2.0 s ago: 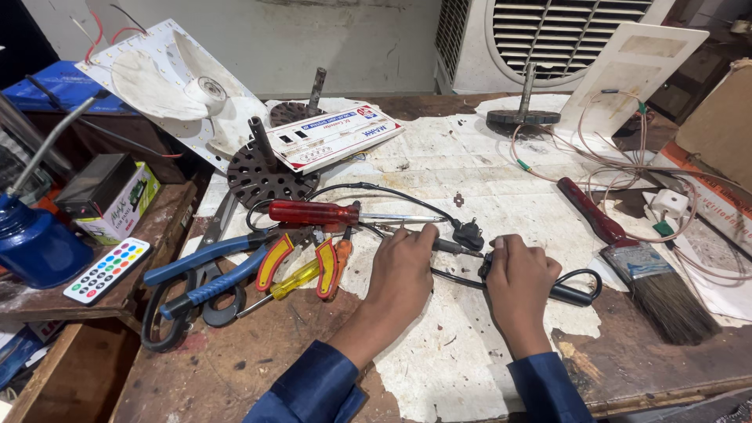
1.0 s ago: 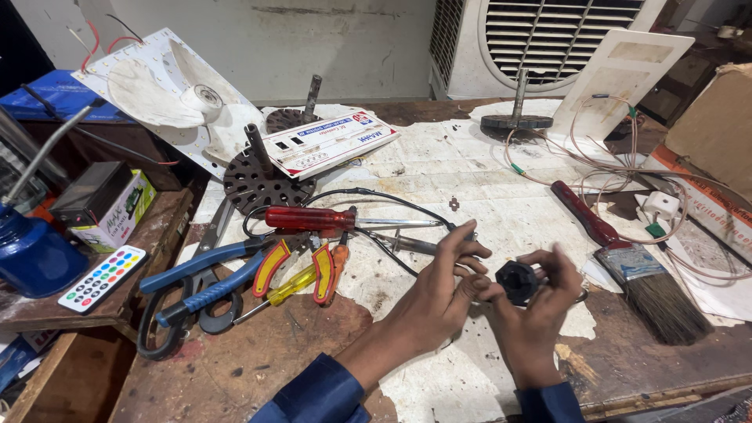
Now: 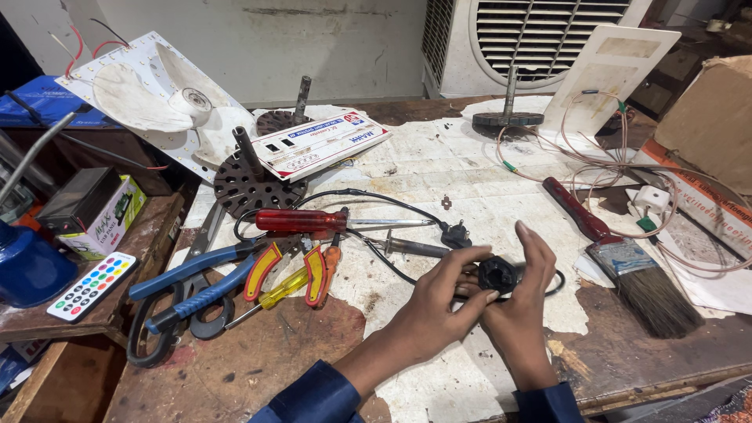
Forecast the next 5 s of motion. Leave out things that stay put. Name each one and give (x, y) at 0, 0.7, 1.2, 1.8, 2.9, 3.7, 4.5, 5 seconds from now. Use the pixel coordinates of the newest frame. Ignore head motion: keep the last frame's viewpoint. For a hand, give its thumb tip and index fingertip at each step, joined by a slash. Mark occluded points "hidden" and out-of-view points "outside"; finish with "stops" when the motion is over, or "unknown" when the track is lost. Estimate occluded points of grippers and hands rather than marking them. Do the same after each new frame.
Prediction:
black soldering iron handle with cord: (497, 276) (535, 301) (533, 300) (510, 267) (366, 186) (314, 207) (310, 175) (321, 168)
left hand: (493, 298)/(489, 252) (528, 336)/(509, 303) (524, 336)/(500, 306) (507, 299)/(477, 276) (390, 214)/(340, 222) (351, 225)/(265, 244) (344, 210)/(253, 207) (355, 201)/(273, 196)
right hand: (469, 285)/(523, 226) (495, 256)/(499, 262) (499, 254)/(497, 261) (479, 275)/(489, 253) (455, 275)/(470, 249) (457, 273)/(463, 263) (470, 269)/(467, 271) (464, 270)/(462, 276)

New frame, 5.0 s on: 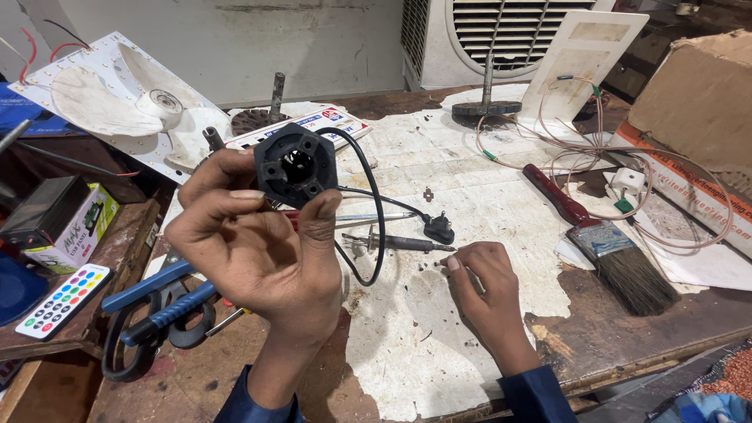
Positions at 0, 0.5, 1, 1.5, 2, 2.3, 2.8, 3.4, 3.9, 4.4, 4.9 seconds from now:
black soldering iron handle with cord: (295, 166) (299, 167) (443, 213) (453, 252) (489, 284) (491, 285) (490, 284) (501, 278) (503, 279) (511, 277) (511, 277)
metal soldering iron element with tip: (402, 243) (402, 243) (402, 243) (402, 243) (402, 243) (402, 243) (396, 237) (381, 227) (388, 237) (433, 239) (467, 236)
left hand: (332, 198)/(247, 197) (329, 200)/(260, 205) (413, 220)/(403, 205) (419, 268)/(427, 228) (431, 291)/(452, 241) (355, 257)/(372, 213) (364, 248)/(369, 219) (356, 241)/(350, 211) (359, 240)/(355, 216) (397, 234)/(381, 227) (440, 257)/(418, 246)
right hand: (450, 261)/(449, 268) (450, 261)/(449, 267) (532, 250)/(539, 213) (469, 256)/(464, 249) (461, 256)/(466, 263) (460, 254)/(468, 263) (424, 279)/(445, 256) (437, 267)/(465, 248) (439, 263)/(452, 235) (444, 260)/(462, 244) (458, 256)/(482, 237)

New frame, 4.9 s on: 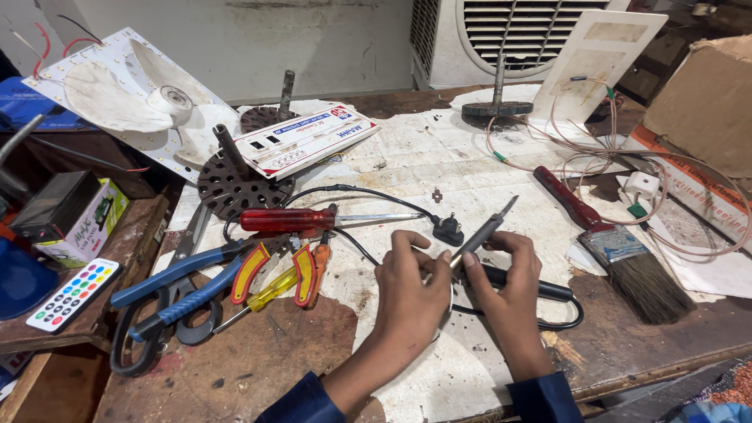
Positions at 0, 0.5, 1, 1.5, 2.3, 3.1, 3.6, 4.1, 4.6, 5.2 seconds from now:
metal soldering iron element with tip: (476, 239) (495, 242) (496, 240) (476, 241) (466, 244) (456, 253) stops
red and yellow wire stripper: (282, 258) (282, 258) (282, 258) (282, 258) (266, 261) (336, 236) (389, 217) (421, 225) (387, 195) (392, 211)
red-handled screwdriver: (317, 219) (317, 219) (317, 219) (317, 219) (317, 219) (319, 204) stops
left hand: (447, 258)/(425, 247) (466, 265)/(445, 246) (471, 268)/(452, 249) (443, 252)/(423, 229) (318, 250)/(293, 225) (291, 228)/(281, 208) (376, 232)/(369, 221) (398, 234)/(403, 221) (379, 229)/(406, 174) (382, 234)/(427, 197)
right hand: (465, 258)/(490, 239) (479, 262)/(510, 238) (486, 259)/(508, 233) (476, 256)/(482, 226) (473, 258)/(479, 229) (457, 275)/(462, 238) (457, 275)/(460, 242) stops

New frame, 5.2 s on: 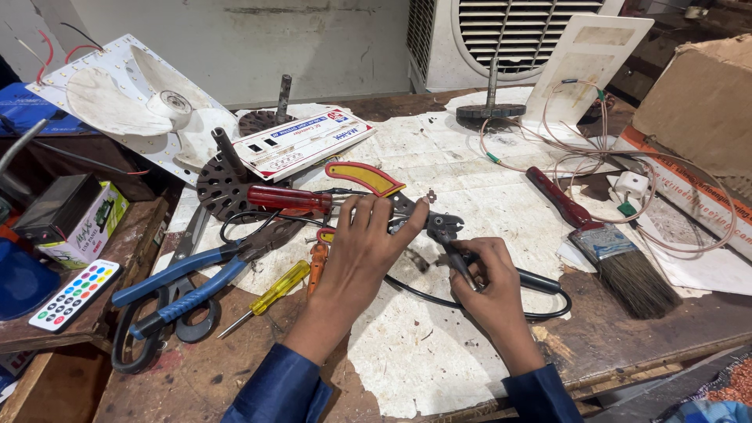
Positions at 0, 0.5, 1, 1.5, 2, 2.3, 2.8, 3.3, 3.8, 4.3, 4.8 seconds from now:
red and yellow wire stripper: (388, 211) (384, 205) (408, 215) (414, 216) (382, 211) (384, 211) (383, 206) (384, 222) (382, 226) (385, 229) (385, 238)
left hand: (378, 234)/(423, 198) (367, 239)/(416, 186) (405, 232)/(444, 209) (402, 230)/(433, 211) (369, 217)/(387, 177) (360, 229)/(396, 177) (354, 232)/(403, 175) (368, 249)/(406, 202) (384, 249)/(390, 201) (389, 256)/(396, 208) (397, 259)/(400, 215)

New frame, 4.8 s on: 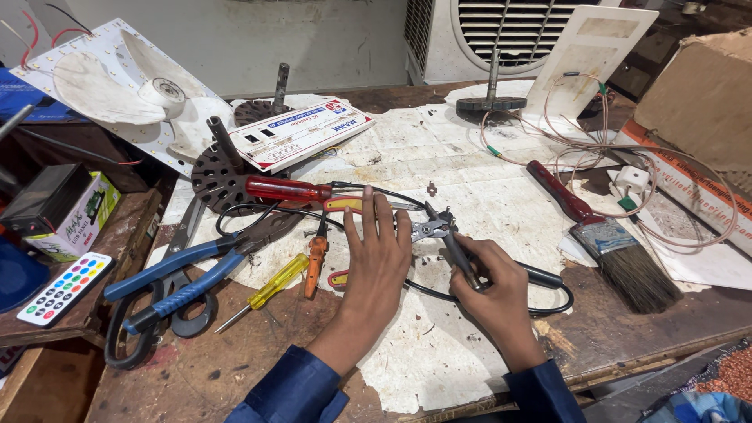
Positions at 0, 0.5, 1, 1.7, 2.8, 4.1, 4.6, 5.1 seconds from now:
red and yellow wire stripper: (384, 231) (383, 237) (386, 232) (378, 231) (391, 240) (390, 228) (395, 225) (390, 218)
left hand: (395, 253)/(399, 209) (382, 249)/(396, 223) (380, 246)/(402, 220) (368, 247)/(390, 219) (399, 262)/(395, 225) (384, 261)/(408, 201) (389, 248)/(404, 189) (391, 256)/(417, 190)
right hand: (455, 268)/(456, 234) (452, 270)/(452, 237) (447, 267)/(452, 250) (437, 265)/(433, 256) (441, 259)/(447, 241) (433, 260)/(438, 246) (439, 258)/(444, 247) (432, 261)/(437, 248)

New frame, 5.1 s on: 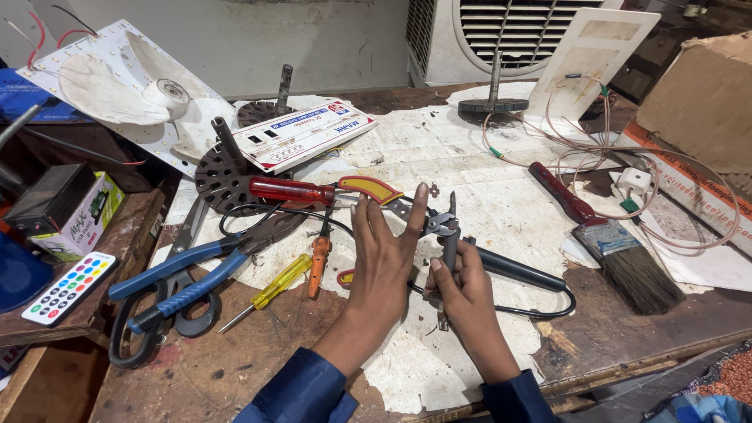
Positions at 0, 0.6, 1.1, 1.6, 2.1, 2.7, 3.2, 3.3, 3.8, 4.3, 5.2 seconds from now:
metal soldering iron element with tip: (450, 249) (465, 247) (464, 247) (461, 249) (463, 249) (449, 245) (451, 251) (453, 249) (421, 240) (387, 227) (392, 224)
red and yellow wire stripper: (392, 219) (369, 209) (347, 213) (297, 242) (292, 243) (294, 243) (303, 243) stops
left hand: (393, 257)/(419, 191) (372, 250)/(407, 181) (364, 235)/(380, 185) (331, 240)/(317, 189) (329, 247)/(319, 193) (348, 226)/(331, 202) (429, 250)/(443, 213) (438, 255)/(444, 212) (443, 239)/(413, 196) (385, 207)/(357, 191) (380, 214)/(340, 177)
right hand: (434, 262)/(439, 249) (451, 255)/(459, 234) (446, 254)/(467, 216) (444, 258)/(464, 220) (447, 258)/(471, 224) (439, 262)/(440, 244) (445, 255)/(430, 254) (448, 256)/(436, 248) (426, 274)/(432, 240) (423, 268)/(435, 232) (442, 255)/(445, 237)

